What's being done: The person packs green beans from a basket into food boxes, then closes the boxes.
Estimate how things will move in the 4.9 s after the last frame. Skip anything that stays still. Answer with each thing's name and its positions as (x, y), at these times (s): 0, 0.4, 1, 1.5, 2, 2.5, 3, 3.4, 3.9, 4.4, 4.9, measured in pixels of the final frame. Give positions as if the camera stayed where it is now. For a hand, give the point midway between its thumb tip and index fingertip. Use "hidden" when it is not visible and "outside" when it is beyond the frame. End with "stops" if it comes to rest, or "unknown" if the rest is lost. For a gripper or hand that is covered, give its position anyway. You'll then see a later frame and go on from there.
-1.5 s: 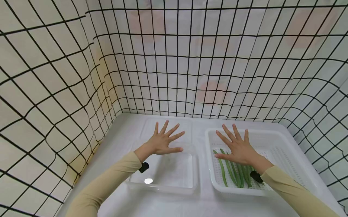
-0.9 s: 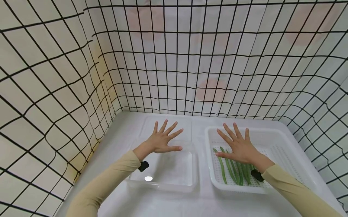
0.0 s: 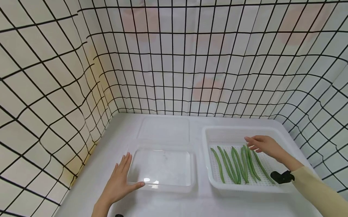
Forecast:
green bean: (260, 165) (260, 165) (260, 165) (260, 165) (260, 164) (257, 160) (224, 146) (179, 149) (148, 162) (142, 163) (144, 165)
right hand: (248, 140) (262, 153) unknown

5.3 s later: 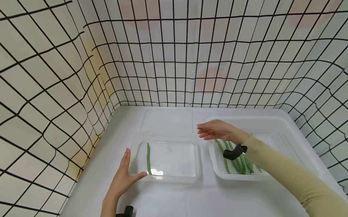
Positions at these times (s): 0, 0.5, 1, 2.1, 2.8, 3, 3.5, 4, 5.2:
green bean: (257, 154) (257, 154) (256, 152) (254, 148) (211, 136) (192, 138) (162, 151) (158, 156) (153, 159)
right hand: (200, 129) (251, 141) (258, 154) (255, 145) (212, 137) (194, 139) (164, 151) (159, 157) (208, 128)

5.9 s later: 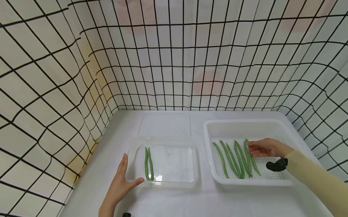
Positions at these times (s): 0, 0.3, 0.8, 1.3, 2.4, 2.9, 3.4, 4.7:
green bean: (252, 158) (252, 158) (252, 156) (251, 156) (223, 140) (188, 144) (166, 155) (156, 163)
right hand: (249, 145) (249, 149) (253, 153) (251, 152) (226, 134) (190, 138) (168, 149) (181, 147)

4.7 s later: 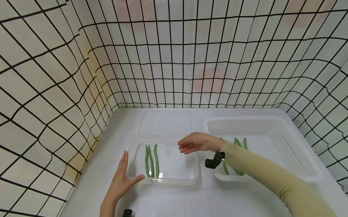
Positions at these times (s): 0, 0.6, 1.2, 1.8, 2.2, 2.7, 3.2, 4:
green bean: (246, 146) (246, 146) (246, 146) (247, 154) (248, 149) (235, 142) (212, 139) (166, 154)
right hand: (181, 145) (230, 136) (249, 151) (247, 153) (247, 147) (236, 136) (212, 134) (168, 149)

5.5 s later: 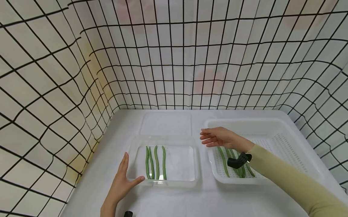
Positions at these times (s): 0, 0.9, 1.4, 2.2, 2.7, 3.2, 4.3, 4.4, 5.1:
green bean: (244, 157) (244, 157) (246, 158) (242, 150) (227, 142) (202, 142) (171, 159) (169, 159) (168, 163)
right hand: (204, 133) (240, 147) (244, 152) (239, 145) (227, 134) (202, 134) (172, 152) (172, 153) (185, 142)

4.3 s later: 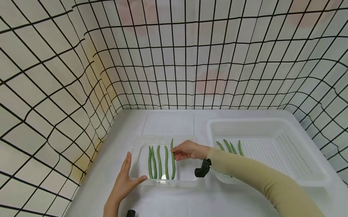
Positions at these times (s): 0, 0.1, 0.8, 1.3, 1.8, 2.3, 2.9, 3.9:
green bean: (240, 149) (240, 149) (240, 149) (240, 149) (240, 149) (240, 149) (243, 157) (242, 158)
right hand: (174, 152) (174, 153) (188, 141) (220, 132) (241, 141) (246, 147) (241, 152) (243, 151)

